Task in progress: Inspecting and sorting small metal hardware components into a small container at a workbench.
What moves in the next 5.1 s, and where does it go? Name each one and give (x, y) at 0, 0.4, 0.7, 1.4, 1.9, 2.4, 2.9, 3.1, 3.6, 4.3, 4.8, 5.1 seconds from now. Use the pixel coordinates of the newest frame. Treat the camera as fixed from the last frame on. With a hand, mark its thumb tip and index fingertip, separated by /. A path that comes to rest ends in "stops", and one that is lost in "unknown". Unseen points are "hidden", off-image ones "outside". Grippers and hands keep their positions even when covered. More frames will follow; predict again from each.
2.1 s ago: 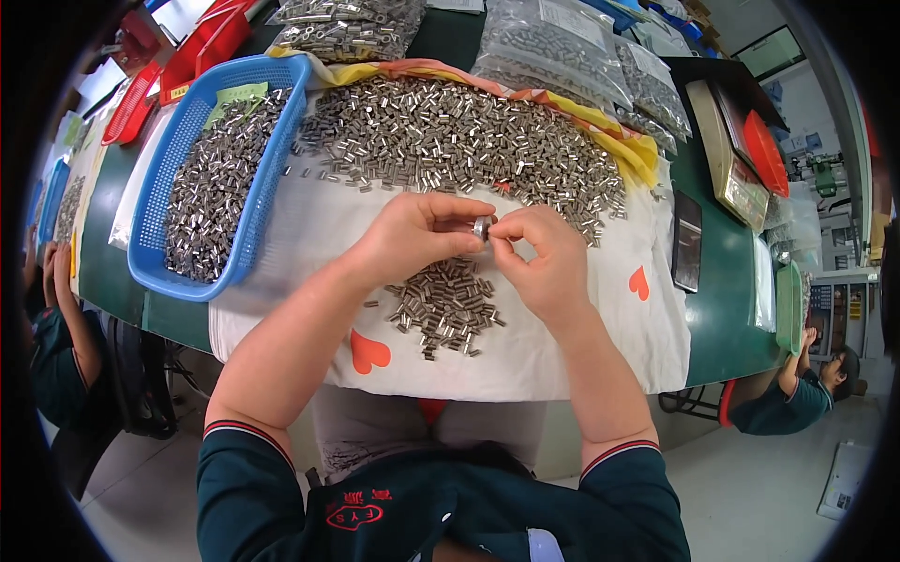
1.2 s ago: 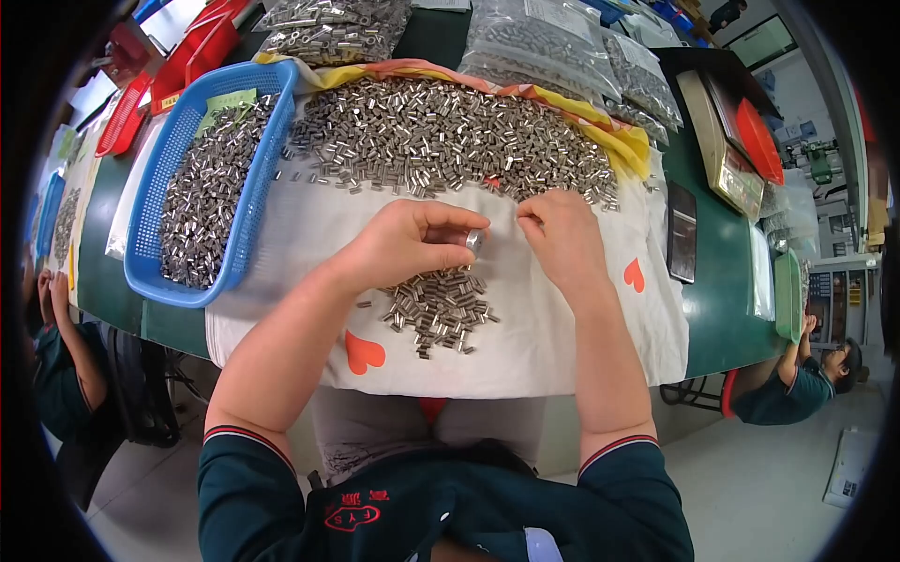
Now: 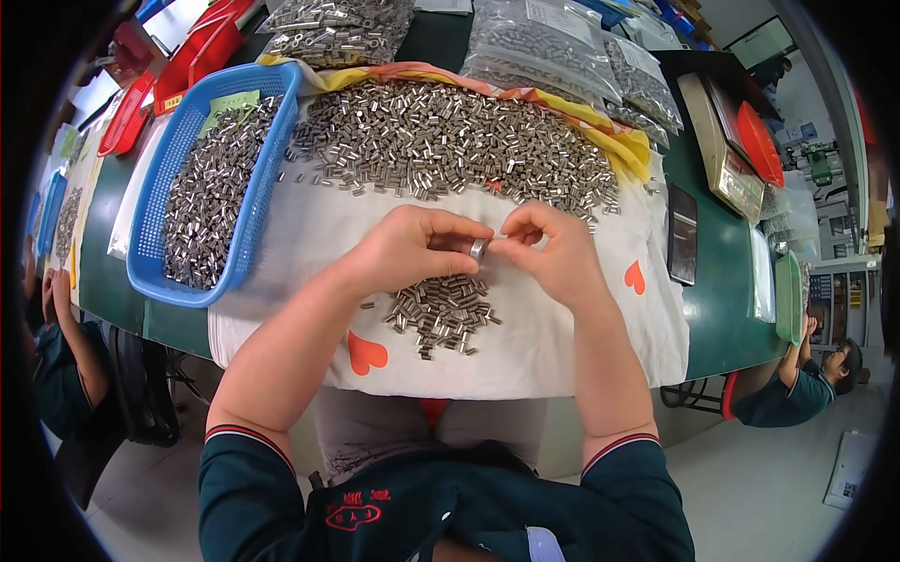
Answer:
right hand: (502, 243)/(506, 236) (537, 219)/(538, 215) (505, 237)/(504, 233) (493, 246)/(495, 237) (546, 213)/(544, 203) (521, 221)/(522, 216) (497, 243)/(496, 235) (494, 249)/(497, 236) (533, 231)/(535, 221) (493, 242)/(494, 232) (511, 222)/(511, 212) (494, 193)/(496, 191)

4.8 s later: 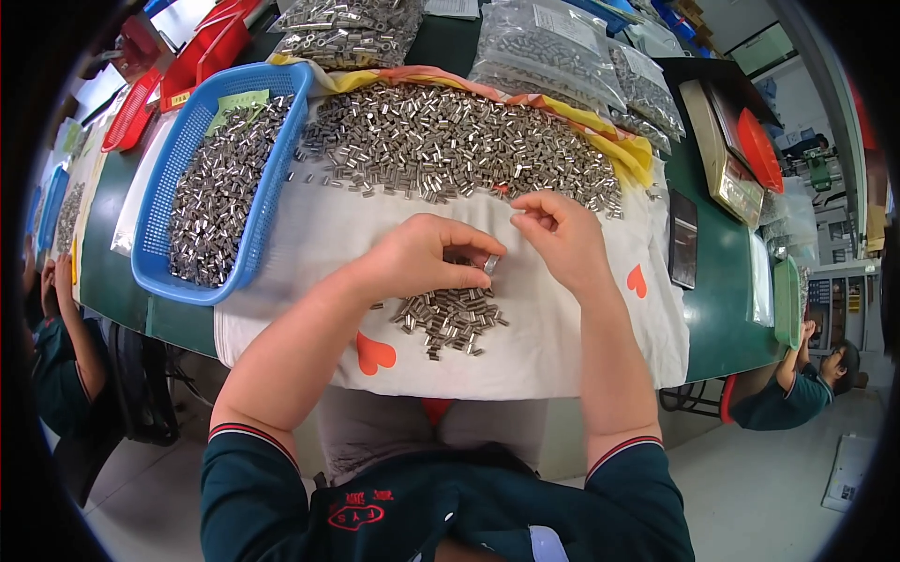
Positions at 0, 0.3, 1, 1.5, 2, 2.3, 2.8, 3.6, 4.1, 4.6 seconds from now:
round silver ring gauge: (491, 263) (490, 263) (475, 229) (476, 235) (483, 252) (474, 245) (476, 239) (479, 229) (474, 229) (481, 246)
left hand: (480, 278)/(495, 248) (478, 281)/(494, 253) (470, 246)/(481, 213) (472, 249)/(480, 219) (478, 268)/(491, 237) (470, 268)/(481, 236) (498, 273)/(515, 238) (469, 242)/(479, 209) (469, 245)/(476, 216) (475, 259)/(484, 231)
right hand: (512, 225)/(513, 216) (495, 197)/(497, 195) (496, 235)/(496, 224) (493, 242)/(491, 234) (503, 241)/(507, 227) (495, 198)/(494, 189) (532, 207)/(532, 199) (508, 225)/(503, 215) (491, 241)/(494, 235) (501, 248)/(502, 235)

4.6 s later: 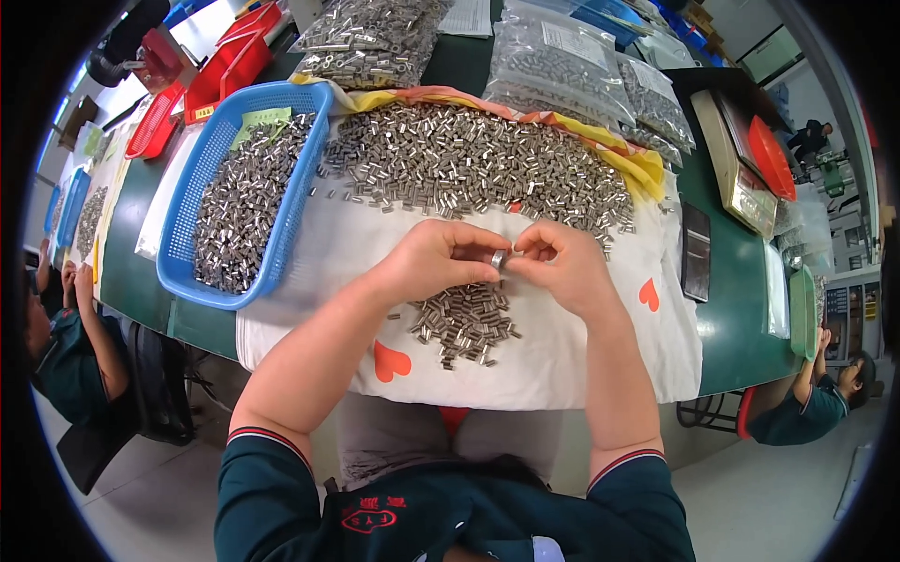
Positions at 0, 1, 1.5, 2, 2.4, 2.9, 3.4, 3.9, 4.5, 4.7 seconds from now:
round silver ring gauge: (499, 260) (480, 237) (476, 241) (497, 257) (497, 252) (487, 239) (486, 239) (491, 264) (505, 279) (506, 286)
left hand: (494, 272)/(503, 245) (474, 251)/(485, 223) (473, 256)/(481, 228) (489, 276)/(503, 248) (494, 269)/(504, 240) (482, 250)/(489, 220) (479, 251)/(488, 225) (486, 277)/(499, 250) (497, 291)/(510, 264) (497, 302)/(511, 273)
right hand: (519, 262)/(520, 250) (501, 248)/(500, 239) (495, 253)/(498, 245) (549, 225)/(551, 216) (536, 222)/(537, 216) (509, 238)/(512, 234) (501, 249)/(501, 241) (507, 262)/(510, 249) (543, 236)/(544, 232) (548, 234)/(546, 230)

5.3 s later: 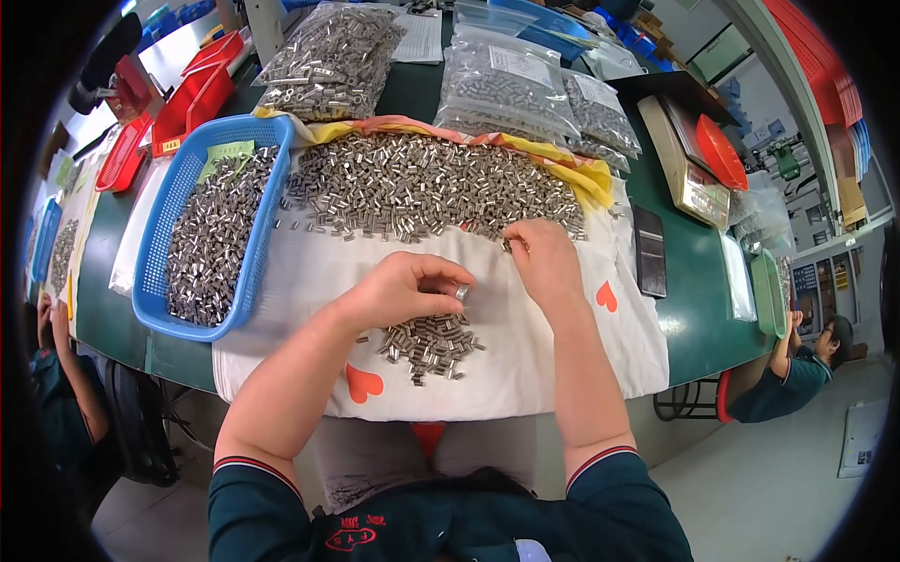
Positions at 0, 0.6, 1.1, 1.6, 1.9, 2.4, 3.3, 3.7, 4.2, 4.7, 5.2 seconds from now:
round silver ring gauge: (461, 292) (463, 287) (456, 262) (449, 261) (458, 281) (459, 288) (456, 273) (458, 289) (459, 285) (456, 272) (455, 269)
left hand: (457, 308)/(469, 283) (458, 304)/(470, 277) (453, 274)/(459, 248) (448, 276)/(455, 252) (452, 295)/(463, 269) (455, 303)/(464, 277) (452, 282)/(459, 256) (453, 305)/(462, 279) (455, 301)/(466, 273) (452, 285)/(462, 260) (454, 285)/(461, 257)
right hand: (514, 243)/(510, 240) (491, 255)/(495, 255) (473, 266)/(470, 258) (467, 272)/(466, 263) (483, 265)/(487, 254) (508, 253)/(509, 251) (470, 277)/(471, 268) (519, 248)/(520, 243) (519, 255)/(519, 254) (510, 259)/(510, 259) (501, 260)/(504, 258)

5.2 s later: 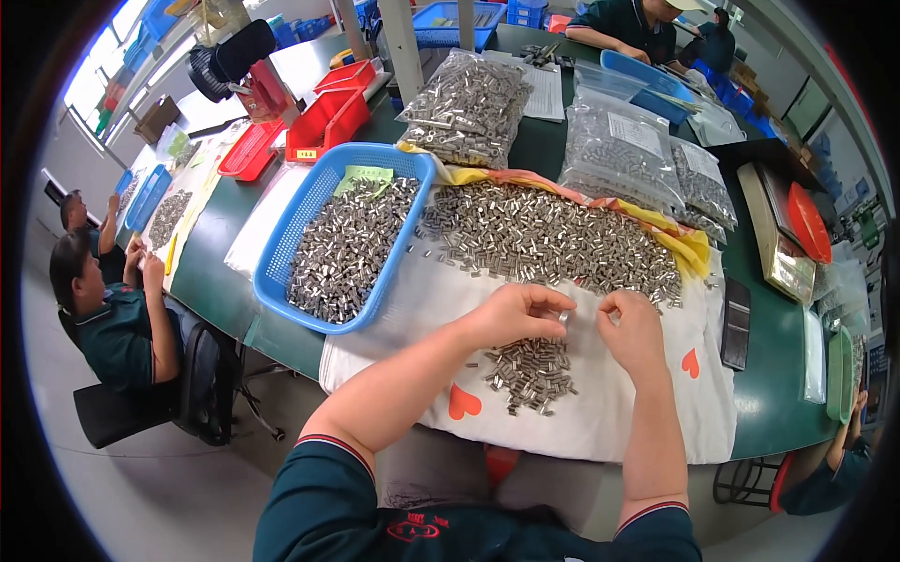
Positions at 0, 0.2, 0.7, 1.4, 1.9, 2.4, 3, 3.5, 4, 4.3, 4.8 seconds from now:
round silver ring gauge: (564, 318) (568, 313) (565, 313) (566, 334) (565, 352) (567, 346) (563, 310) (564, 309) (563, 321) (566, 345) (560, 325)
left hand: (561, 331)/(571, 307) (561, 328)/(571, 304) (560, 325)/(568, 302) (559, 349)/(572, 325) (557, 364)/(573, 341) (560, 362)/(576, 337) (556, 320)/(568, 296) (558, 322)/(567, 299) (560, 334)/(569, 312) (558, 360)/(572, 336) (555, 339)/(567, 317)
right hand: (604, 315)/(607, 314) (588, 315)/(587, 308) (576, 323)/(575, 314) (585, 314)/(585, 306) (597, 314)/(593, 304) (613, 304)/(615, 304) (585, 310)/(583, 303) (575, 321)/(575, 313) (595, 313)/(596, 305) (617, 306)/(618, 303) (602, 312)/(604, 307)

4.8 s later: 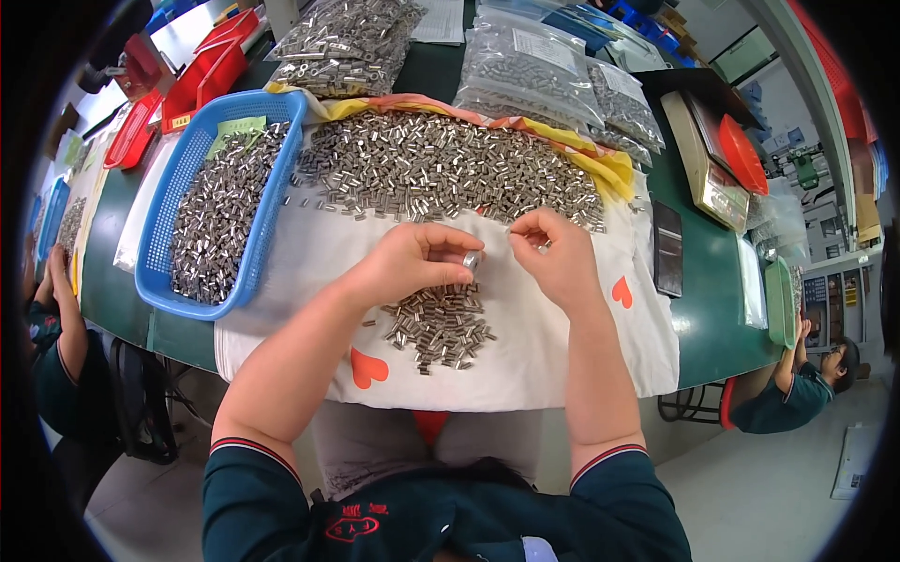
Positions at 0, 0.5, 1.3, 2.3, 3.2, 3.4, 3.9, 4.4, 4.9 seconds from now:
round silver ring gauge: (471, 261) (474, 247) (484, 247) (482, 286) (475, 247) (476, 248) (477, 271) stops
small metal sleeve: (508, 232) (481, 250) hidden hidden hidden hidden hidden hidden hidden
left hand: (467, 279)/(479, 251) (469, 259)/(478, 232) (479, 266)/(483, 236) (476, 305)/(488, 278) (471, 260)/(479, 233) (472, 259)/(478, 235) (471, 287)/(482, 261) stops
right hand: (519, 243)/(521, 237) (492, 262)/(492, 255) (493, 257)/(497, 254) (531, 232)/(534, 229) (490, 258)/(491, 251) (487, 261)/(490, 254) (546, 237)/(547, 227) (550, 249)/(548, 240) (539, 235)/(538, 237)

